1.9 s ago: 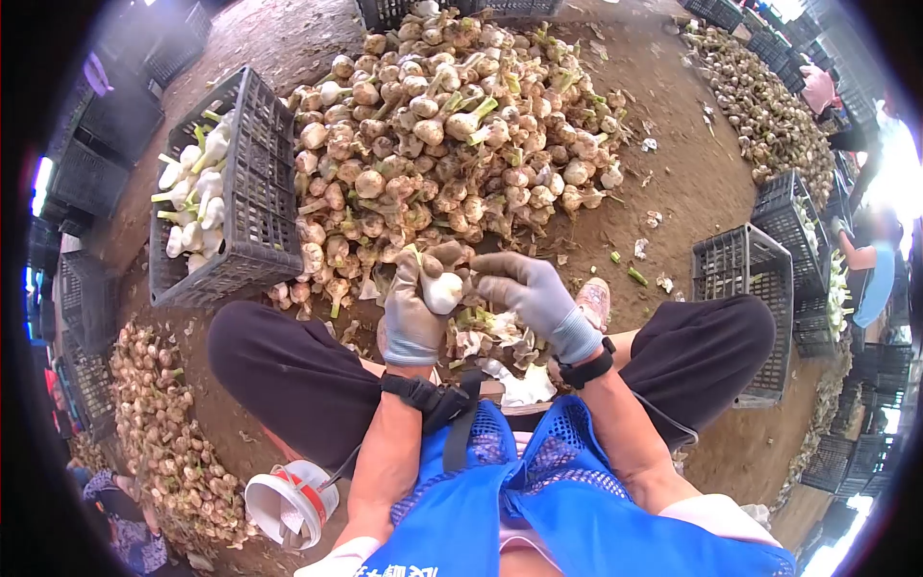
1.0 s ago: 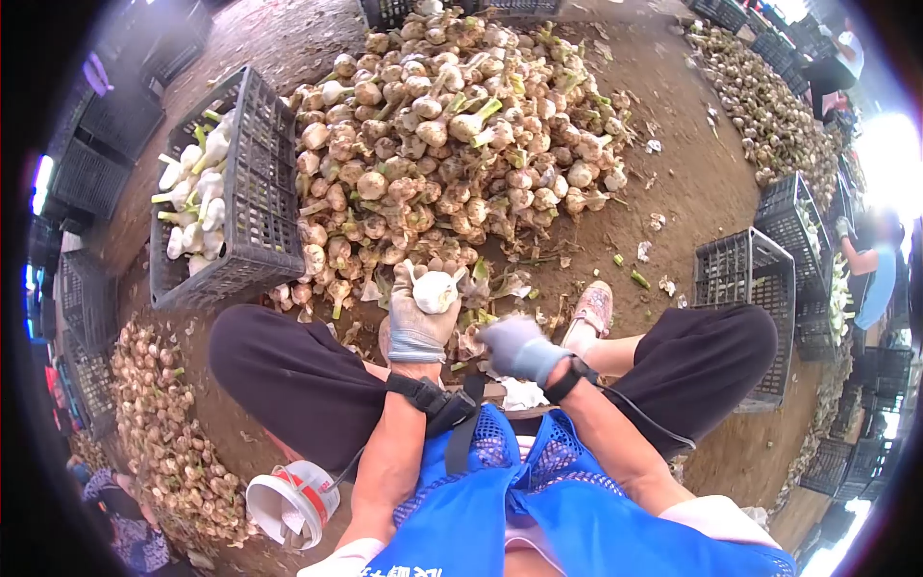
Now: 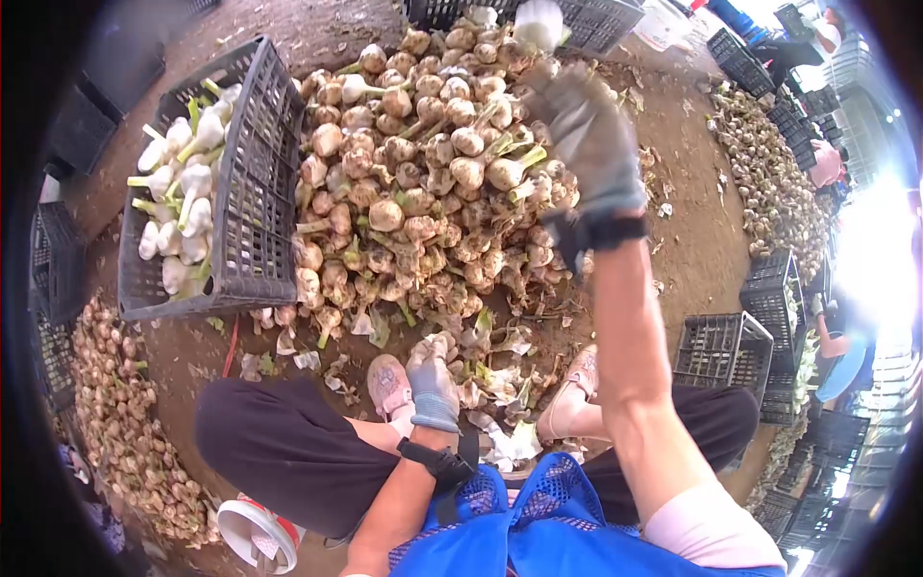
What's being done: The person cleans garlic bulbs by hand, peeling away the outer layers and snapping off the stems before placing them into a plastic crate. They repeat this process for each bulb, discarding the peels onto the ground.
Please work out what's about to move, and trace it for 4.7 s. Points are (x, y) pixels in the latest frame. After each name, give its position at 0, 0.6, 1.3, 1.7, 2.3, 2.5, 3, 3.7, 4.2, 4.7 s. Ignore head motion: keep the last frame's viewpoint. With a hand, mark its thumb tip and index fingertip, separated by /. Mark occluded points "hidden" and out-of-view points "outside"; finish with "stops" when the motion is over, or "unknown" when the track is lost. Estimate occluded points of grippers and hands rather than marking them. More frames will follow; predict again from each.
garlic bulb with green stem: hidden (517, 249) (538, 375) (533, 379) (515, 377) (527, 376) (505, 372) (501, 378) (498, 384) (451, 338)
left hand: (435, 337)/(441, 333) (430, 333)/(444, 336) (540, 393)/(534, 356) (533, 388)/(527, 357) (487, 354)/(511, 360) (536, 386)/(515, 351) (513, 366)/(506, 352) (495, 358)/(502, 351) (498, 372)/(506, 366) (418, 341)/(427, 333)
right hand: (557, 99)/(541, 90) (503, 277)/(511, 250) (563, 367)/(555, 363) (556, 376)/(549, 370) (541, 386)/(533, 362) (534, 391)/(527, 382) (519, 386)/(509, 375) (526, 370)/(518, 360) (520, 382)/(508, 370) (523, 385)/(526, 364)

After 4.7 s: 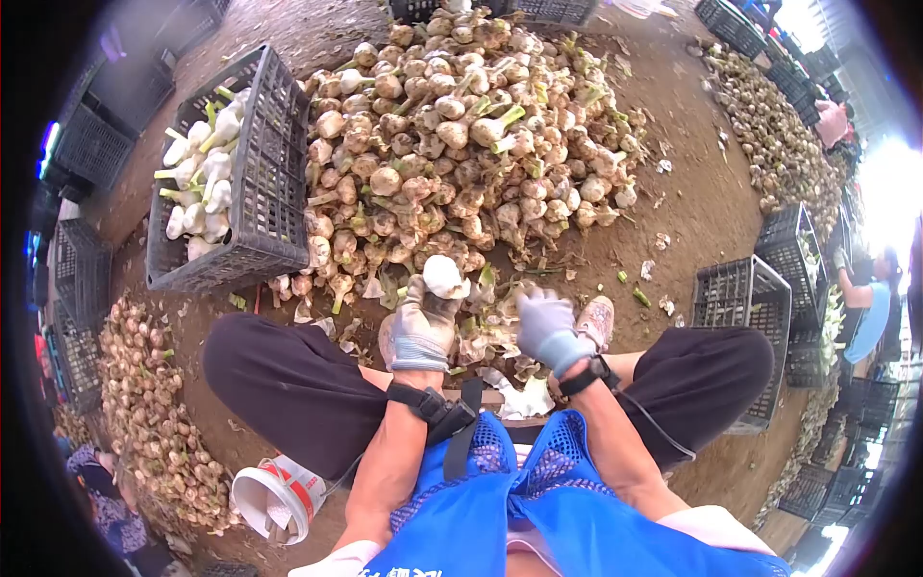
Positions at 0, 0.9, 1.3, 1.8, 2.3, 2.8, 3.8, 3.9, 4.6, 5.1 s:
garlic bulb with green stem: (443, 276) (232, 117) hidden hidden hidden hidden hidden hidden hidden hidden
garlic bulb with green stem: hidden hidden hidden (499, 275) (511, 295) (481, 295) (487, 315) (486, 311) (452, 286) (416, 234)
left hand: (412, 278)/(420, 272) (414, 279)/(421, 279) (423, 273)/(439, 278) (467, 274)/(482, 256) (479, 286)/(510, 283) (453, 281)/(490, 293) (481, 285)/(488, 285) (472, 283)/(484, 285) (420, 272)/(423, 273) (403, 283)/(411, 283)
right hand: (519, 323)/(521, 303) (355, 148)/(348, 145) (497, 133)/(502, 120) (532, 242)/(523, 234) (540, 288)/(530, 281) (514, 299)/(505, 287) (537, 296)/(527, 291) (535, 300)/(526, 297) (512, 338)/(513, 320) (415, 242)/(413, 226)

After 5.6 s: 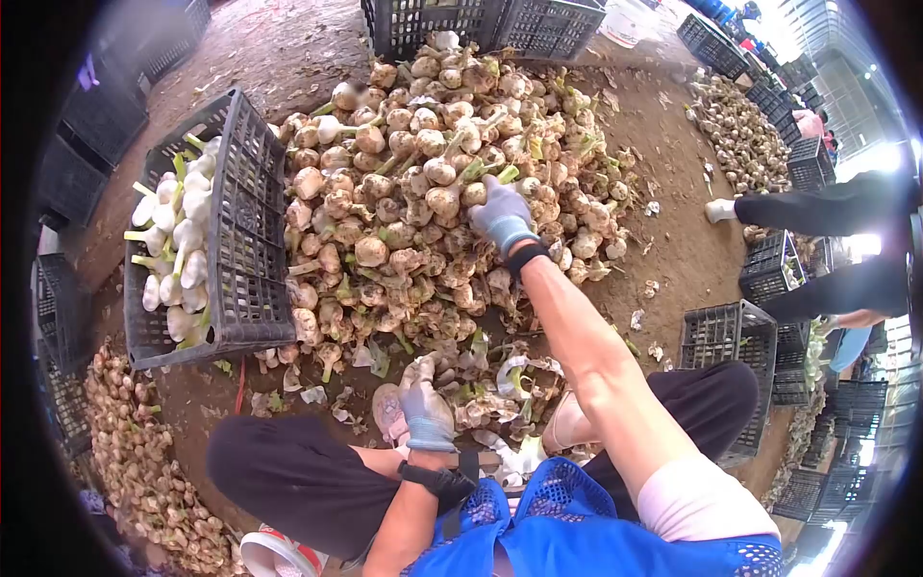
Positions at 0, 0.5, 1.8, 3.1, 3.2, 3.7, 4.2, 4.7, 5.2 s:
large garlic bulb with thick green stem: (477, 195) (492, 386) (503, 396) (462, 380) (458, 376) (474, 387) (466, 381) (365, 292) hidden
left hand: (425, 359)/(432, 357) (471, 378)/(481, 354) (498, 403)/(495, 373) (429, 366)/(439, 362) (430, 366)/(435, 365) (452, 371)/(449, 360) (436, 370)/(446, 362) (395, 365)/(403, 363) (421, 356)/(429, 352)
right hand: (479, 207)/(492, 182) (534, 383)/(526, 355) (521, 406)/(512, 397) (575, 400)/(547, 382) (525, 387)/(519, 372) (504, 378)/(499, 373) (506, 391)/(503, 374) (393, 309)/(385, 274) (441, 216)/(443, 186)

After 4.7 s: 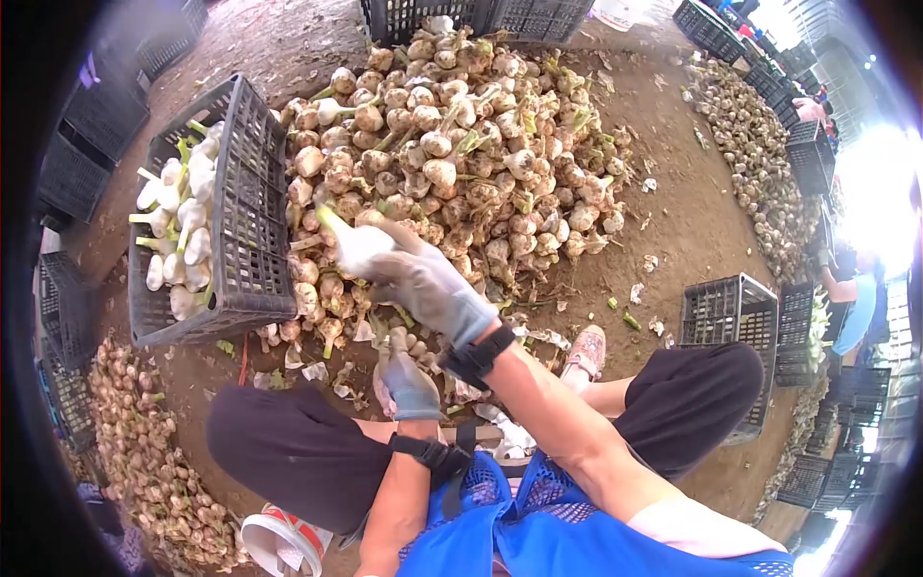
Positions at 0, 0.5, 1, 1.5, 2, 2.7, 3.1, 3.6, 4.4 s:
garlic bulb with long green stem: (440, 173) (436, 171) (489, 353) (505, 359) (500, 356) (496, 368) (497, 352) (494, 370) (504, 374)
left hand: (394, 330)/(401, 329) (419, 321)/(427, 318) (490, 349)/(485, 315) (496, 351)/(500, 332) (479, 346)/(487, 338) (466, 350)/(491, 344) (499, 349)/(492, 336) (485, 348)/(487, 345) (490, 368)/(497, 356)
right hand: (389, 263)/(382, 234) (438, 185)/(439, 158) (522, 332)/(515, 326) (535, 341)/(526, 341) (512, 357)/(507, 354) (526, 360)/(516, 353) (518, 344)/(510, 340) (528, 337)/(523, 331) (522, 353)/(514, 326)

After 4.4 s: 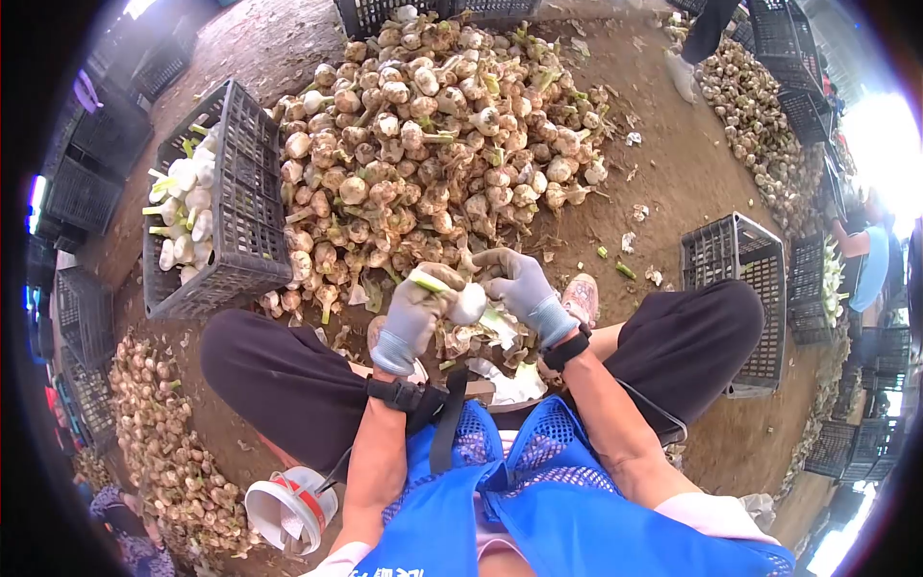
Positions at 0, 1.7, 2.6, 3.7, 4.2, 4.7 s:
garlic bulb with long green stem: (466, 301) (431, 270) (451, 271) hidden hidden hidden
garlic bulb with green stem: hidden hidden hidden (438, 243) (455, 268) (455, 274)
left hand: (449, 293)/(453, 280) (402, 265)/(403, 266) (389, 276)/(396, 276) (416, 256)/(430, 241) (455, 276)/(443, 251) (451, 277)/(441, 254)
right hand: (487, 284)/(478, 259) (495, 284)/(497, 252) (438, 297)/(432, 288) (444, 252)/(443, 229) (480, 254)/(475, 257) (487, 282)/(477, 267)

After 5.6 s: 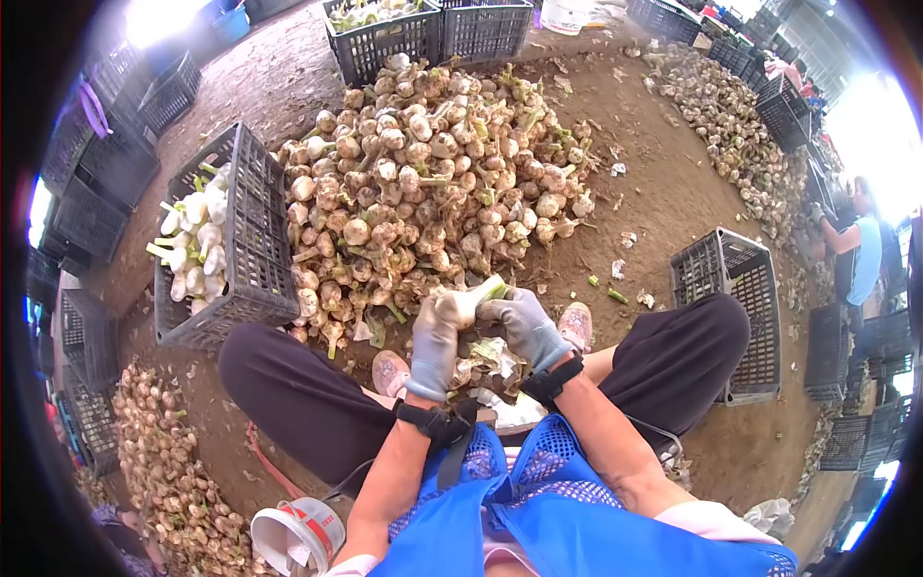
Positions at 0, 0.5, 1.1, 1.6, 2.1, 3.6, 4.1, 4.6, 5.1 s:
garlic bulb with green stem: (457, 307) (455, 313) (442, 321) (449, 317) (450, 324) (456, 326) (456, 330) (443, 314) (446, 311)
left hand: (445, 294)/(459, 295) (446, 303)/(457, 296) (424, 298)/(443, 295) (457, 299)/(452, 303) (419, 298)/(446, 301) (441, 304)/(451, 292) (444, 306)/(444, 305) (415, 300)/(429, 292) (435, 301)/(431, 290)
right hand: (482, 308)/(474, 299) (482, 313)/(470, 312) (481, 301)/(484, 273) (467, 319)/(460, 306) (496, 321)/(482, 299) (480, 326)/(469, 320) (477, 333)/(473, 333) (488, 310)/(486, 309) (468, 309)/(466, 289)

